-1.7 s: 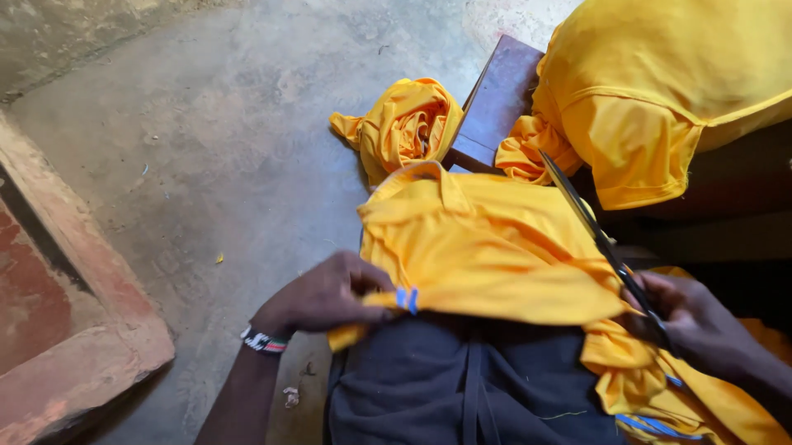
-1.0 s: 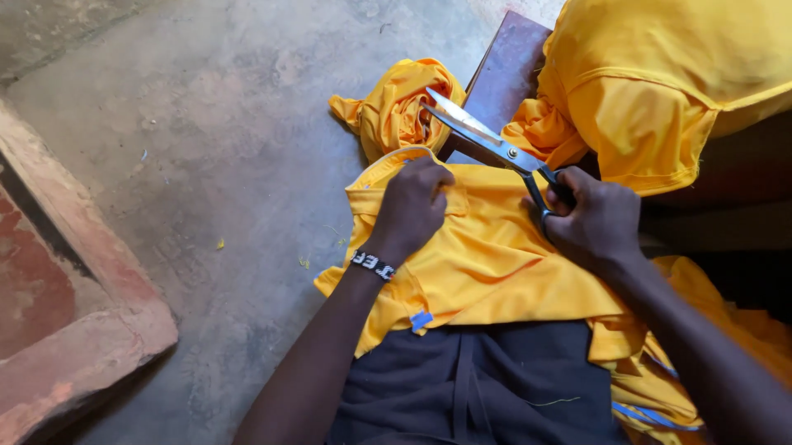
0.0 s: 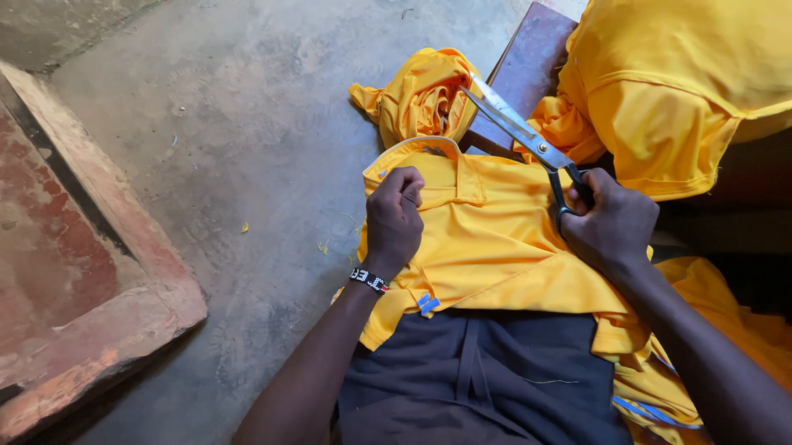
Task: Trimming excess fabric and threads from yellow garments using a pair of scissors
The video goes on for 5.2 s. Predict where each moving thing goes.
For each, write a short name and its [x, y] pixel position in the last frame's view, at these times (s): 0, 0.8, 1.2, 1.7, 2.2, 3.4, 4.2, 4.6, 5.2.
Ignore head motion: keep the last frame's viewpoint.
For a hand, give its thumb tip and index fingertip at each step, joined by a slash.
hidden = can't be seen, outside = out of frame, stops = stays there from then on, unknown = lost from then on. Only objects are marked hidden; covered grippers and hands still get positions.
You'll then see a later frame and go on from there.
large metal scissors with black handles: [542, 148] [533, 172] [543, 173] [543, 173] [543, 173] [490, 169] [510, 48] [486, 161] [490, 155]
yellow polo shirt with blue trim: [501, 245] [504, 233] [505, 234] [506, 237] [511, 239] [496, 235] [485, 209] [506, 214] [509, 228]
left hand: [416, 183]/[421, 189] [373, 132]/[365, 139] [410, 180]/[401, 155] [419, 188]/[416, 170] [422, 165]/[414, 166] [369, 148]/[378, 150] [317, 195]/[314, 186] [337, 206]/[347, 195] [475, 217]/[453, 199]
right hand: [577, 195]/[585, 191] [554, 211]/[591, 210] [558, 211]/[593, 210] [559, 213]/[595, 210] [559, 210]/[594, 209] [529, 204]/[557, 193] [505, 133]/[518, 129] [488, 228]/[506, 218] [476, 219]/[498, 212]

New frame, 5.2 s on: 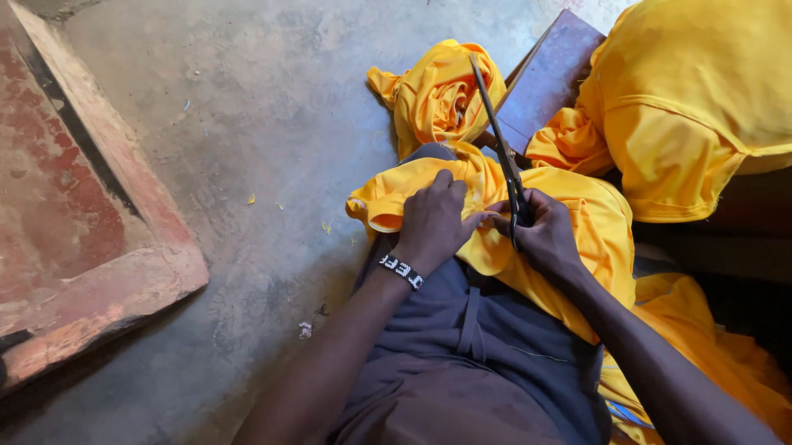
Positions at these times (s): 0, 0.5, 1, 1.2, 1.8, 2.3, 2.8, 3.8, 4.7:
large metal scissors with black handles: [505, 158] [516, 163] [529, 165] [553, 197] [537, 199] [536, 196] [500, 210] [478, 198] [511, 220]
yellow polo shirt with blue trim: [514, 229] [517, 231] [526, 244] [528, 244] [531, 243] [523, 243] [495, 245] [487, 246] [503, 248]
left hand: [484, 216]/[464, 197] [464, 181]/[465, 184] [449, 167]/[445, 169] [446, 159]/[443, 165] [461, 168]/[458, 164] [283, 166]/[263, 154] [401, 211]/[396, 202] [349, 200]/[353, 197] [392, 181]/[394, 188]
right hand: [484, 218]/[506, 214] [490, 218]/[511, 214] [544, 227]/[568, 211] [574, 255]/[618, 241] [567, 254]/[606, 232] [555, 251]/[606, 235] [534, 261]/[571, 235] [518, 241]/[546, 228] [537, 269]/[582, 256]

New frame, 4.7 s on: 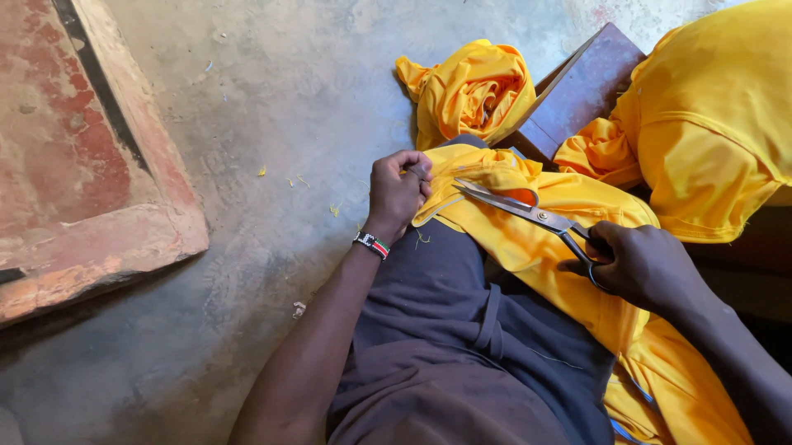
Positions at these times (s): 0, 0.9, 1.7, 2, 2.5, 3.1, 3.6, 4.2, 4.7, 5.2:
left hand: [430, 163]/[431, 169] [442, 192]/[443, 194] [432, 193]/[445, 196] [445, 197]/[453, 199] [452, 202]/[451, 205] [441, 207]/[442, 204] [439, 206]/[439, 210] [451, 211]/[451, 211] [434, 200]/[437, 205] [405, 185]/[411, 188]
right hand: [563, 269]/[610, 261] [564, 269]/[613, 259] [562, 273]/[610, 263] [570, 271]/[610, 264] [572, 275]/[615, 266] [576, 277]/[615, 254] [591, 271]/[631, 232] [609, 250]/[625, 229] [610, 254]/[625, 227] [580, 279]/[625, 247]

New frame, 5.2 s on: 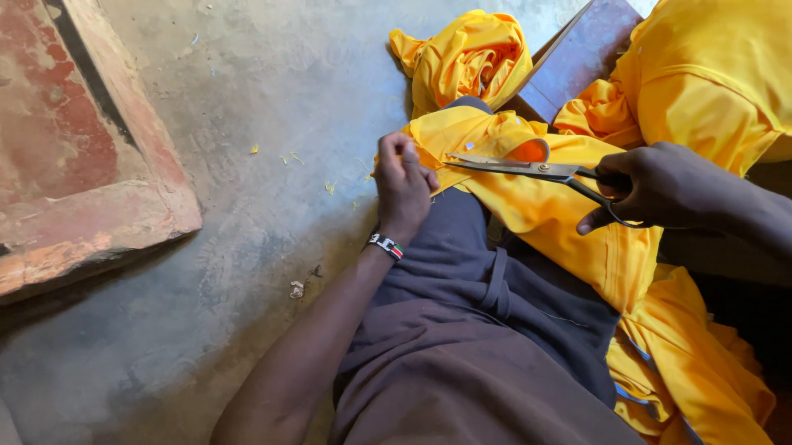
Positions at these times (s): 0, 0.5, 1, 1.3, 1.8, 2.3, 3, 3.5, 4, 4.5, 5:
large metal scissors with black handles: [543, 169] [565, 163] [556, 167] [538, 166] [567, 171] [565, 156] [535, 157] [568, 140] [582, 130] [584, 135] [560, 149]
yellow polo shirt with blue trim: [544, 204] [550, 207] [548, 206] [544, 205] [547, 204] [544, 195] [526, 186] [538, 189] [553, 182] [551, 180] [545, 190]
left hand: [406, 142]/[412, 146] [437, 142]/[450, 122] [433, 138]/[435, 145] [434, 140]/[437, 147] [355, 151]/[358, 131] [426, 146]/[431, 139] [226, 149]/[252, 156] [451, 141]/[438, 100] [433, 121]/[433, 103] [468, 137]/[462, 112] [460, 120]/[462, 122]
right hand: [582, 232]/[628, 197] [607, 213]/[639, 179] [588, 219]/[622, 194] [577, 209]/[605, 186] [584, 212]/[621, 206] [570, 194]/[614, 196] [550, 192]/[587, 189] [574, 188]/[594, 179] [592, 188]/[604, 173] [583, 181]/[610, 176] [577, 194]/[603, 185]

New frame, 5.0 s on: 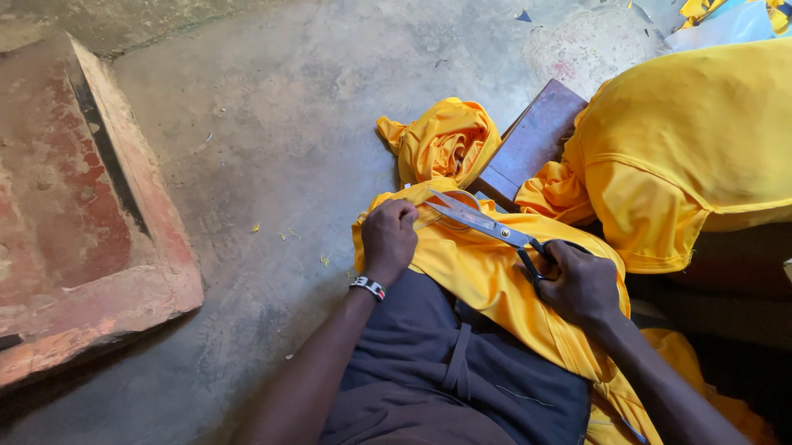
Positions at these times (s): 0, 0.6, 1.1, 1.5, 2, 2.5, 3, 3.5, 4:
large metal scissors with black handles: [505, 232] [492, 238] [484, 236] [486, 235] [485, 235] [514, 215] [497, 220] [511, 244] [514, 250]
yellow polo shirt with blue trim: [501, 268] [500, 271] [496, 270] [495, 271] [496, 270] [498, 269] [482, 268] [492, 276] [498, 280]
left hand: [411, 211]/[415, 212] [408, 214]/[409, 215] [408, 217]/[408, 217] [408, 215]/[408, 217] [409, 214]/[409, 216] [422, 205]/[437, 175] [392, 233]/[388, 230] [425, 228]/[421, 224] [425, 225]/[421, 226]
right hand: [526, 274]/[548, 265] [525, 268]/[540, 263] [531, 277]/[533, 260] [532, 276]/[537, 262] [530, 278]/[536, 266] [534, 262]/[546, 252] [514, 264]/[533, 253] [538, 284]/[565, 280] [550, 285]/[571, 278]

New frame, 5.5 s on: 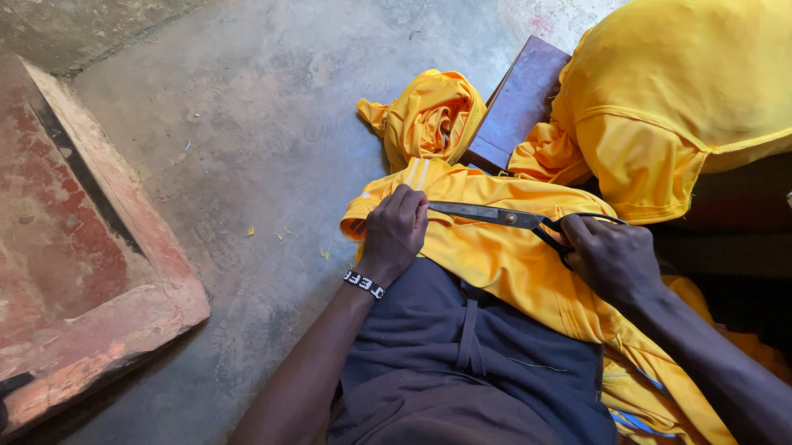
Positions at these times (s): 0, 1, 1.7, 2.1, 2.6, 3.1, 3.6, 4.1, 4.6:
large metal scissors with black handles: [510, 218] [580, 180] [510, 191] [504, 199] [508, 237] [504, 238] [513, 226] [542, 163] hidden
yellow polo shirt with blue trim: [505, 252] [507, 201] [490, 261] [490, 273] [495, 284] [492, 288] [495, 287] [509, 265] [542, 268]
left hand: [424, 204]/[421, 207] [498, 45]/[503, 57] [392, 213]/[396, 200] [428, 240]/[434, 238] [404, 215]/[407, 222] [409, 229]/[420, 229] [406, 230]/[413, 229] [405, 207]/[387, 211] [425, 199]/[407, 195]
right hand: [567, 240]/[575, 236] [587, 229]/[593, 225] [531, 226]/[540, 225] [521, 231]/[544, 241] [534, 276]/[573, 270] [541, 281]/[572, 264] [566, 264]/[582, 245] [582, 223]/[592, 207] unknown

